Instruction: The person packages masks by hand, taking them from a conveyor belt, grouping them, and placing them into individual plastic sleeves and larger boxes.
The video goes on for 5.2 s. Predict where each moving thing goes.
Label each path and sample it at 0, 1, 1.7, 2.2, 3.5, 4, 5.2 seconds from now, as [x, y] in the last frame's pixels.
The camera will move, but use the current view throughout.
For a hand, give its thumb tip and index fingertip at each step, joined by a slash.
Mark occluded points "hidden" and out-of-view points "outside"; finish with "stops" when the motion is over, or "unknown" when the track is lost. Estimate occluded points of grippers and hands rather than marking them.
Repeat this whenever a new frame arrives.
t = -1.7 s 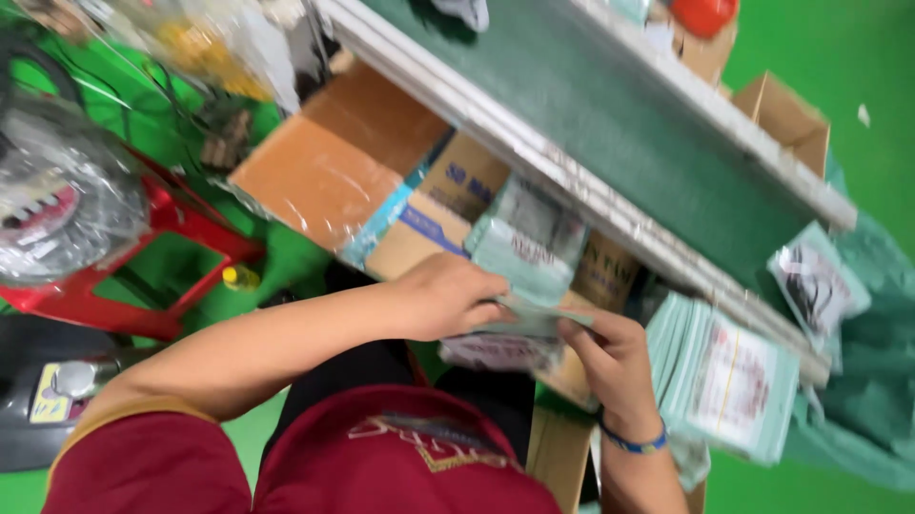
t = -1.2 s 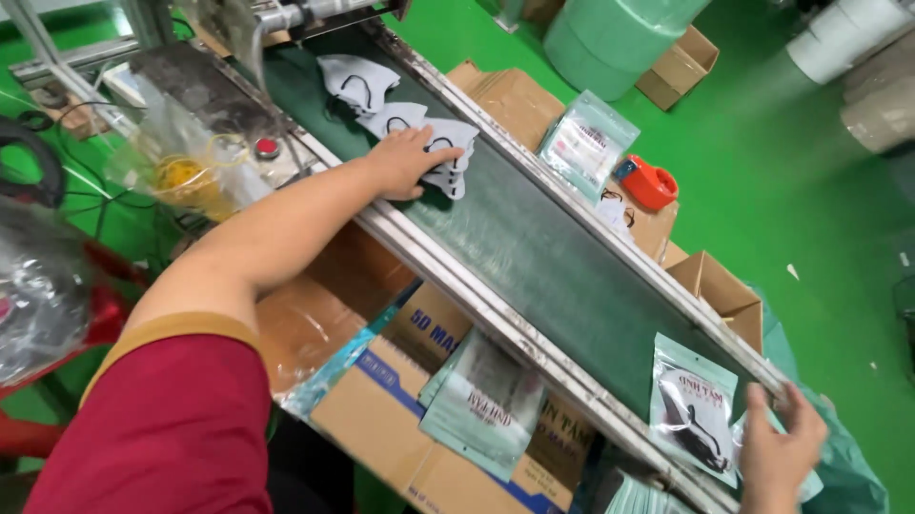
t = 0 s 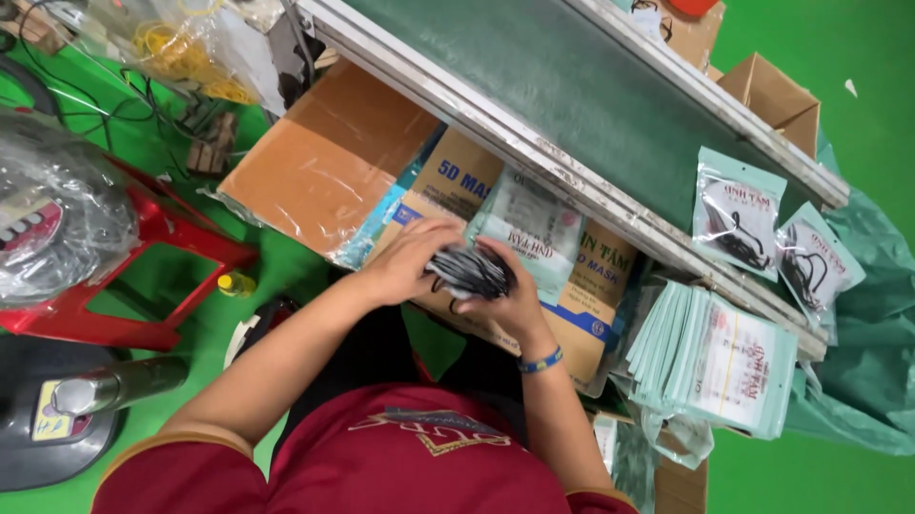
mint-green plastic mask pouch: [529, 236] [540, 235] [522, 262] [537, 308] [489, 362] [484, 356] [499, 359]
stack of grey masks: [470, 273] [412, 244] [485, 347] [472, 296] hidden hidden hidden
left hand: [444, 285]/[462, 242] [408, 262]/[420, 229] [465, 343]/[482, 323] [469, 287]/[471, 274] [478, 343]/[472, 330] [477, 347]/[476, 336] [473, 349]/[464, 340]
right hand: [457, 302]/[478, 247] [526, 291]/[524, 270] [513, 274]/[498, 263] [483, 303]/[497, 258] [527, 336]/[526, 333] [513, 344]/[513, 331] [558, 338]/[558, 331]

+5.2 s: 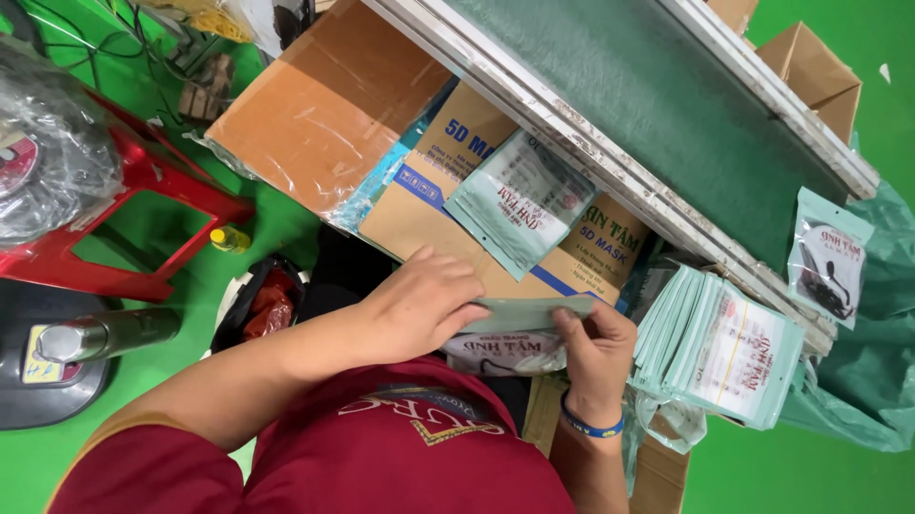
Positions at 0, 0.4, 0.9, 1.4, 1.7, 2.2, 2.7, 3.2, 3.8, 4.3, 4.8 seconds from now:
mint-green plastic mask pouch: [512, 334] [511, 327] [498, 325] [546, 314] [821, 194] [786, 165] stops
stack of grey masks: hidden hidden hidden outside outside outside [558, 143] [490, 233] [485, 248] [458, 298] [469, 298]
left hand: [476, 318]/[467, 307] [478, 320]/[467, 296] [478, 318]/[485, 309] [522, 276]/[506, 257] [509, 38]/outside outside [481, 200]/[521, 101] [436, 240]/[467, 196] [443, 265]/[473, 210] [422, 298]/[445, 267] [453, 295]/[480, 238]
right hand: [564, 314]/[564, 307] [548, 315]/[553, 312] [513, 321]/[516, 306] [615, 282]/[614, 287] outside/[914, 184] [581, 112]/[628, 62] [495, 203]/[526, 166] [463, 265]/[481, 220] [471, 268]/[493, 230] [489, 267]/[494, 251] [509, 232]/[507, 215]

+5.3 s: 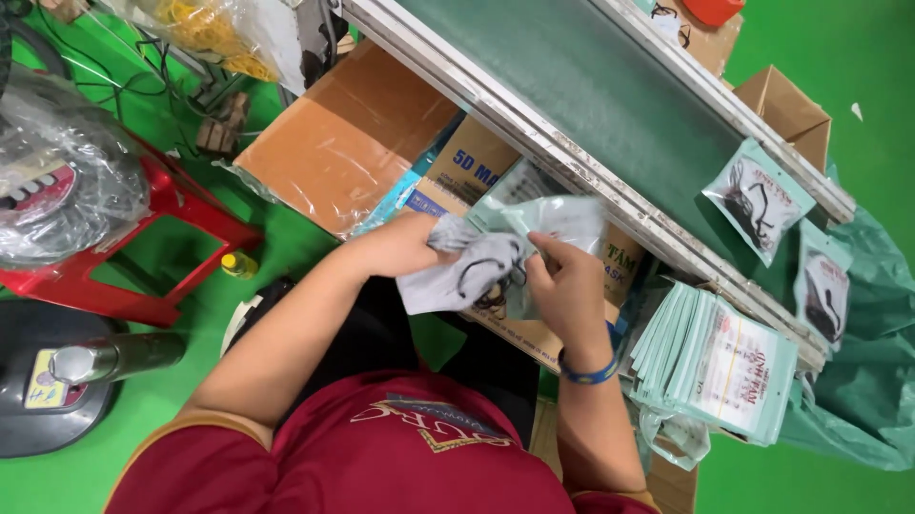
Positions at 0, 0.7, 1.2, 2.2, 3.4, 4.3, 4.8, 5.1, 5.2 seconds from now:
mint-green plastic mask pouch: [540, 243] [527, 236] [550, 278] [505, 350] [506, 322] [748, 207] stops
stack of grey masks: hidden outside outside hidden hidden outside [597, 41] [557, 168] [532, 192]
left hand: [452, 264]/[459, 244] [447, 254]/[476, 235] [463, 272]/[471, 258] [495, 317]/[496, 287] [479, 300]/[468, 287] [463, 43]/outside [575, 61]/[571, 42] [510, 203]/[540, 81] [490, 237]/[530, 139]
right hand: [534, 257]/[529, 237] [522, 261]/[522, 242] [496, 283]/[512, 246] [517, 327]/[512, 314] [570, 311]/[573, 295] [814, 212]/[839, 209] [523, 132]/[609, 69] [544, 206]/[561, 198] [527, 219]/[552, 202]

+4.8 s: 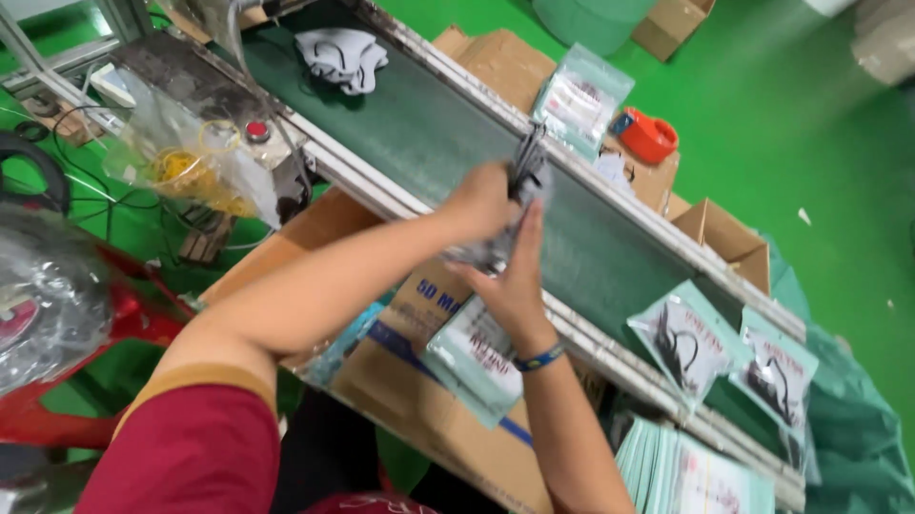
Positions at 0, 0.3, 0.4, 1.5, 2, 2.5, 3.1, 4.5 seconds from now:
mint-green plastic mask pouch: [479, 357] [479, 357] [479, 357] [479, 357] [479, 357] [479, 338] [464, 378] [461, 476]
stack of grey masks: [515, 197] [483, 310] [464, 332] [435, 382] [449, 390] [423, 417] [417, 403] hidden
left hand: [514, 198]/[510, 181] [456, 333]/[474, 226] [442, 364]/[473, 271] [410, 399]/[425, 347] [410, 410]/[424, 334] [425, 414]/[437, 375] [420, 389]/[440, 369] [445, 452]/[437, 438]
right hand: [470, 262]/[537, 209] [497, 327]/[512, 318] [480, 342]/[502, 325] [443, 392]/[443, 371] [437, 403]/[440, 382] [471, 371]/[476, 366] [490, 359]/[479, 345] [485, 446]/[483, 439]

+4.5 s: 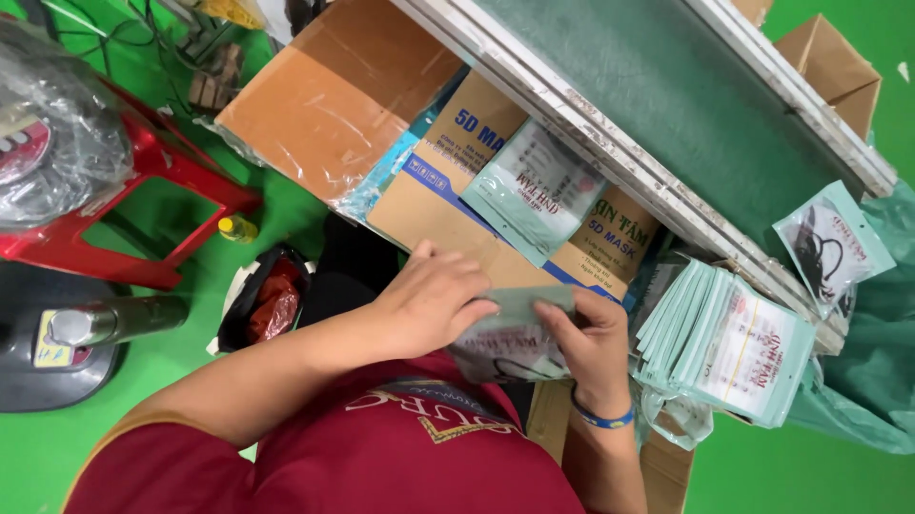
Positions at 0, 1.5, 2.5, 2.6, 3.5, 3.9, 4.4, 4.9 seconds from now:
mint-green plastic mask pouch: [515, 334] [550, 300] [779, 161] stops
stack of grey masks: hidden hidden outside outside [482, 188] [469, 201] [488, 228] [430, 229]
left hand: [494, 311]/[485, 296] [488, 290]/[479, 274] outside outside [450, 218]/[472, 159] [443, 242]/[456, 166] [454, 241]/[470, 192] [427, 251]/[446, 219]
right hand: [534, 308]/[531, 302] [601, 302]/[600, 291] [850, 135]/[904, 125] [748, 109]/[793, 76] [466, 214]/[485, 177] [467, 239]/[482, 210] [479, 257]/[474, 220] [517, 226]/[520, 219]

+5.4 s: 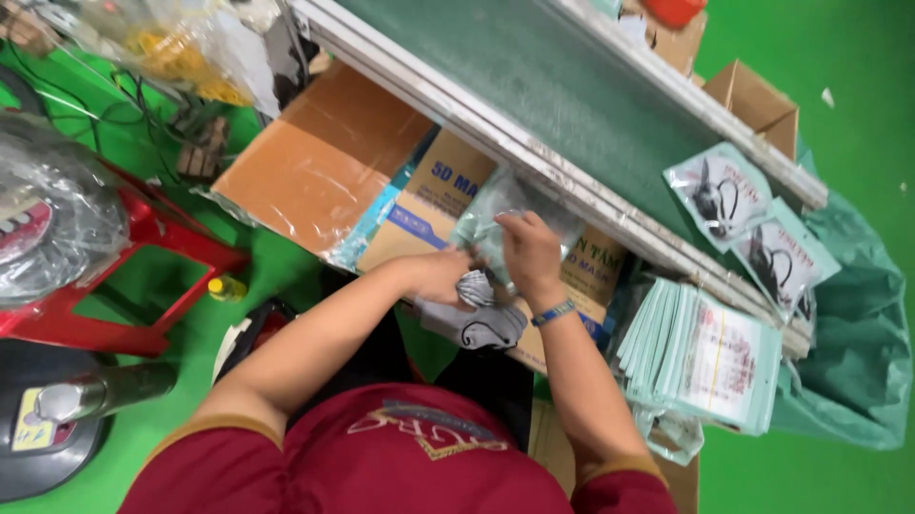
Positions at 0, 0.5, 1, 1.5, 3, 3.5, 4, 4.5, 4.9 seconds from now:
mint-green plastic mask pouch: [515, 228] [557, 238] [460, 347] [475, 340] [491, 325] [733, 179] stops
stack of grey masks: [475, 311] [481, 243] hidden hidden hidden hidden hidden hidden hidden
stack of grey masks: hidden hidden hidden hidden hidden outside [536, 26] [467, 231] [463, 250]
left hand: [465, 311]/[480, 278] [466, 253]/[473, 232] [486, 364]/[502, 343] [473, 324]/[464, 305] [457, 297]/[440, 285] [439, 12]/outside [510, 56]/outside [452, 261]/[471, 183] [448, 262]/[455, 223]
right hand: [509, 229]/[499, 216] [490, 256]/[499, 216] [471, 354]/[478, 287] [497, 321]/[496, 310] [562, 299]/[552, 293] [822, 178]/[847, 172] [490, 143]/[549, 75] [468, 250]/[491, 214] [471, 285]/[497, 222]

